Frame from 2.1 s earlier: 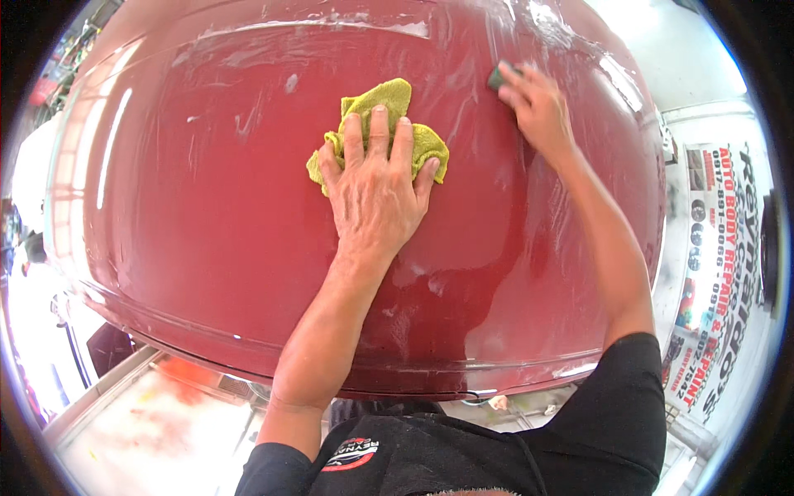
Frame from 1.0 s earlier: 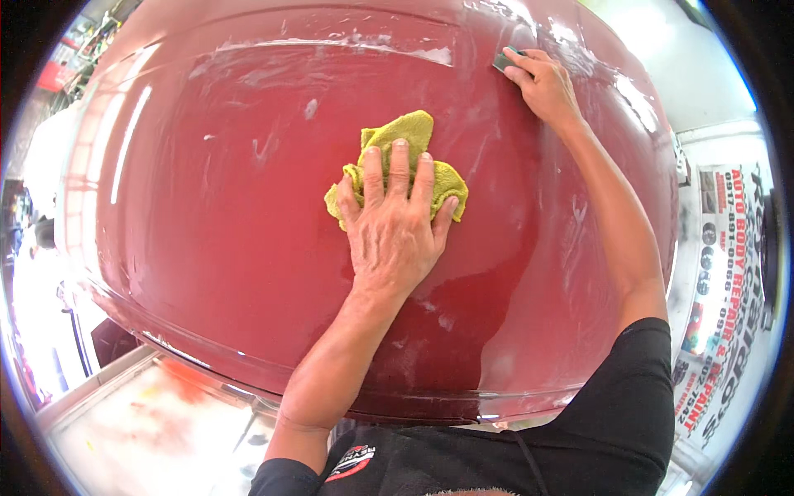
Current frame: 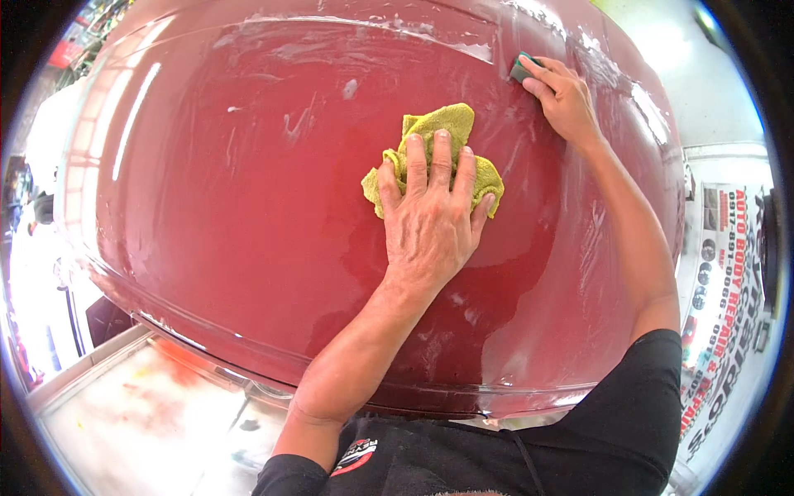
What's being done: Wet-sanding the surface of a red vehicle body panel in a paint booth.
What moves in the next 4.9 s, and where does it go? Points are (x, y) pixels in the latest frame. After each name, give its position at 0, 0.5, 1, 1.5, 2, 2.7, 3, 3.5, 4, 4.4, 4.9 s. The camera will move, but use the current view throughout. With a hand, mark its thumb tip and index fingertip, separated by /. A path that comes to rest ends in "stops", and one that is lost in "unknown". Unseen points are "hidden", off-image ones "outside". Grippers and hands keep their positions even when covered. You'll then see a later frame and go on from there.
yellow-green cloth: (433, 159) (429, 155) (433, 153) (445, 151) (447, 152) (431, 152) (440, 156) (449, 149) (438, 147) (424, 152) (343, 204)
green sanding block: (524, 69) (518, 106) (520, 99) (536, 107) (552, 116) (569, 109) (573, 61) (572, 154) (543, 291) (526, 267) (509, 240)
left hand: (487, 198)/(466, 153) (483, 194)/(464, 150) (483, 185)/(464, 143) (487, 183)/(469, 141) (483, 183)/(463, 143) (476, 179)/(457, 141) (488, 189)/(469, 147) (483, 178)/(463, 136) (473, 172)/(453, 133) (467, 162)/(456, 122) (475, 157)/(482, 128)
right hand: (526, 70)/(520, 50) (520, 109)/(518, 83) (526, 115)/(527, 90) (546, 67)/(549, 53) (548, 130)/(549, 104) (569, 122)/(574, 103) (581, 69)/(587, 58) (582, 114)/(587, 97) (531, 307)/(546, 285) (523, 281)/(533, 258) (511, 263)/(516, 236)

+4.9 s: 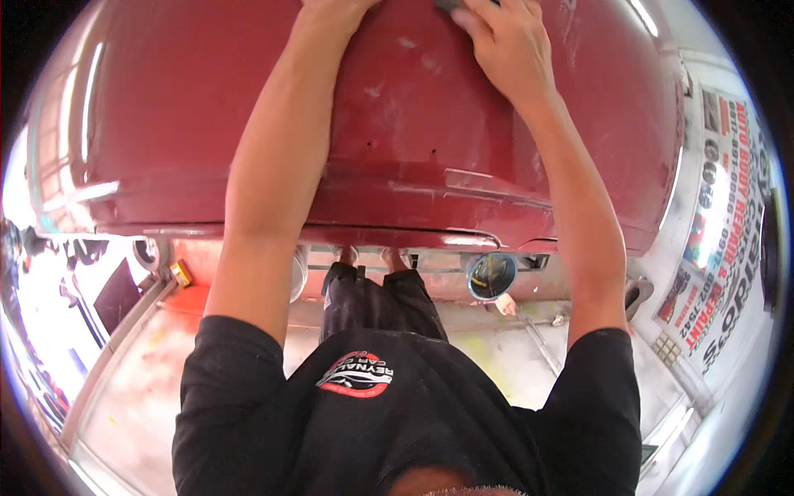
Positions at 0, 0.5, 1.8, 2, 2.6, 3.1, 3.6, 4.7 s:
yellow-green cloth: (257, 8) (192, 85) outside outside outside outside stops
green sanding block: (449, 5) (394, 60) outside outside outside hidden hidden outside
left hand: outside (202, 80)/(189, 64) outside outside outside outside outside outside
right hand: (462, 31)/outside (412, 95)/(386, 65) outside unknown

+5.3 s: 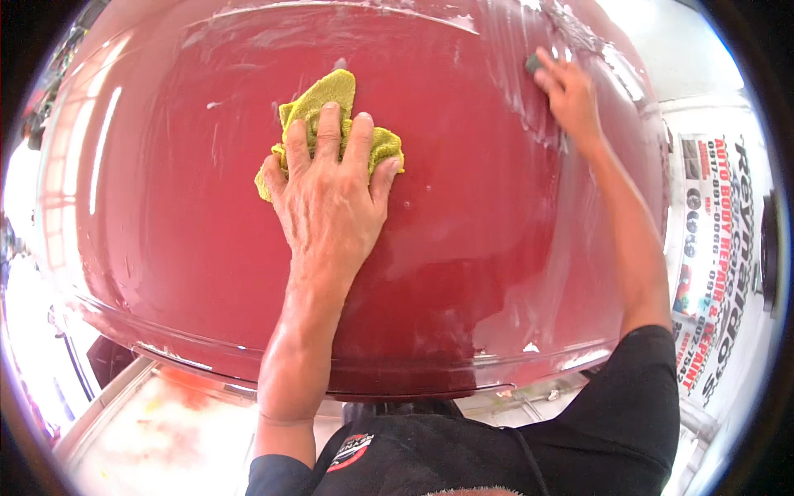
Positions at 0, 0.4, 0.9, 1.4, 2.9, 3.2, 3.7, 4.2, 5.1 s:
yellow-green cloth: (328, 130) (322, 129) (345, 124) (343, 125) (331, 131) (334, 118) (345, 106) (346, 121) (206, 224)
green sanding block: (533, 64) (531, 43) (561, 14) (558, 39) (575, 80) (567, 121) (553, 141) (534, 169) (516, 314)
left hand: (386, 161)/(362, 121) (382, 159)/(357, 119) (387, 162)/(365, 120) (385, 157)/(359, 113) (369, 157)/(342, 115) (376, 142)/(345, 97) (383, 135)/(350, 88) (385, 136)/(357, 95) (415, 149)/(390, 142)
right hand: (538, 75)/(539, 54) (535, 47)/(539, 33) (549, 17)/(554, 11) (560, 47)/(563, 35) (581, 94)/(583, 78) (572, 133)/(577, 113) (570, 167)/(576, 143) (535, 194)/(536, 165) (512, 320)/(506, 310)

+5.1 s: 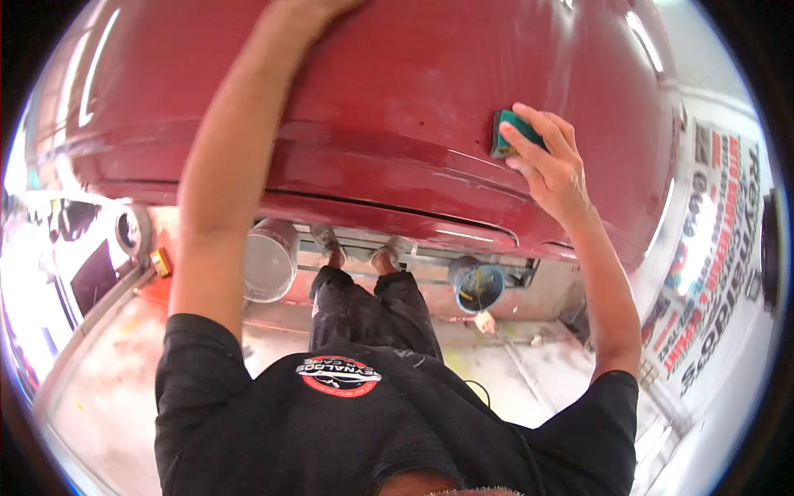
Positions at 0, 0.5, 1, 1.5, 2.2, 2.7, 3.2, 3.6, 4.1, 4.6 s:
yellow-green cloth: (184, 27) (130, 88) (112, 119) (116, 124) (121, 129) (115, 116) (153, 33) outside outside outside
green sanding block: (512, 135) (491, 103) (488, 93) (368, 68) (294, 66) (386, 31) (418, 83) outside (431, 13) outside
left hand: outside (157, 81)/(142, 75) (124, 106)/(122, 93) (129, 102)/(121, 91) (129, 102)/(115, 92) (141, 103)/(126, 93) outside outside outside outside
right hand: (508, 149)/(500, 120) (494, 123)/(476, 97) (482, 108)/(461, 82) (378, 87)/(341, 66) (316, 85)/(271, 74) (382, 40)/(362, 11) (416, 92)/(407, 53) outside (434, 18)/outside outside

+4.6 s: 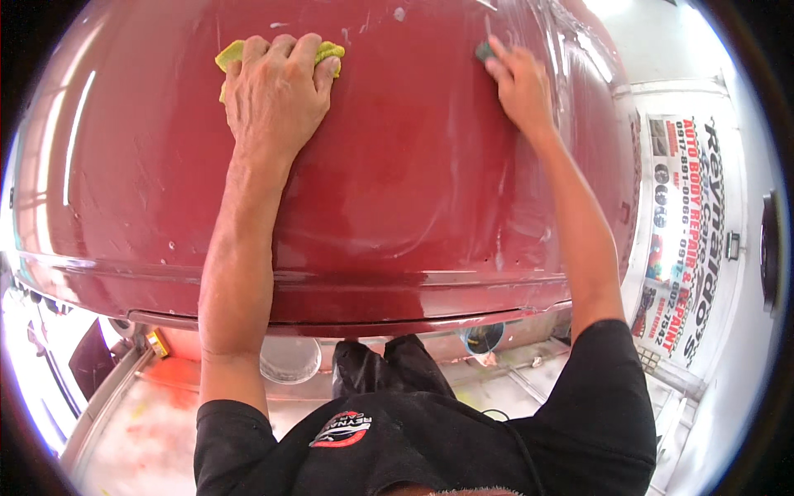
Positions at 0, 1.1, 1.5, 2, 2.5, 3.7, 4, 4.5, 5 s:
yellow-green cloth: (275, 60) (272, 60) (293, 56) (277, 63) (276, 63) (292, 46) (250, 63) (247, 77) (247, 77)
green sanding block: (485, 52) outside outside (535, 36) (517, 56) (557, 49) (519, 173) (552, 180) (582, 188)
left hand: (328, 57)/(312, 42) (316, 70)/(303, 47) (323, 68)/(311, 44) (309, 73)/(299, 48) (297, 68)/(285, 47) (305, 40)/(279, 20) (298, 45)/(271, 15) (504, 206)/(494, 141) (539, 208)/(538, 149)
right hand: (493, 55)/(493, 35) outside outside (539, 42)/(538, 25) (517, 67)/(516, 48) (559, 54)/(563, 47) (521, 172)/(527, 146) (542, 99)/(544, 80) (577, 190)/(586, 172)

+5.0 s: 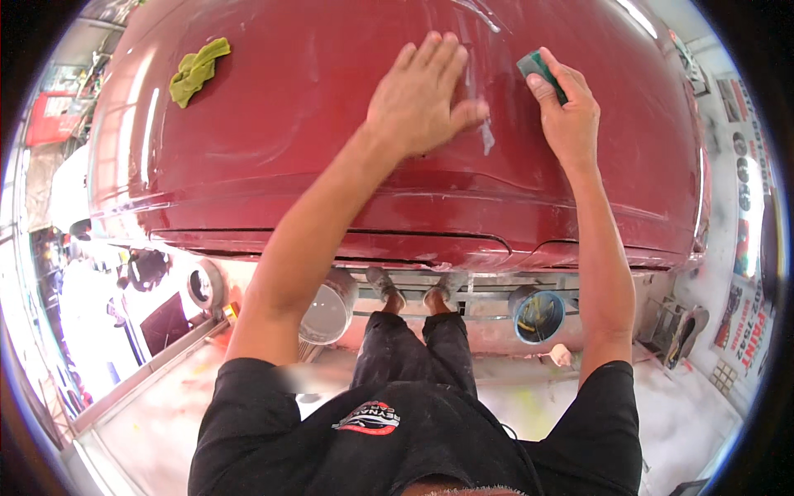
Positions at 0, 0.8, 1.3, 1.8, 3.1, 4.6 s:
green sanding block: (538, 72) (419, 123) (436, 24) hidden (436, 17) outside
left hand: (480, 105)/(453, 43) (337, 182)/(331, 148) (340, 187)/(332, 152) (443, 42)/(431, 9) (411, 43)/(401, 20) (451, 63)/(432, 29)
right hand: (530, 75)/(536, 52) (425, 138)/(402, 115) (444, 41)/(436, 16) outside (446, 26)/(439, 4) outside

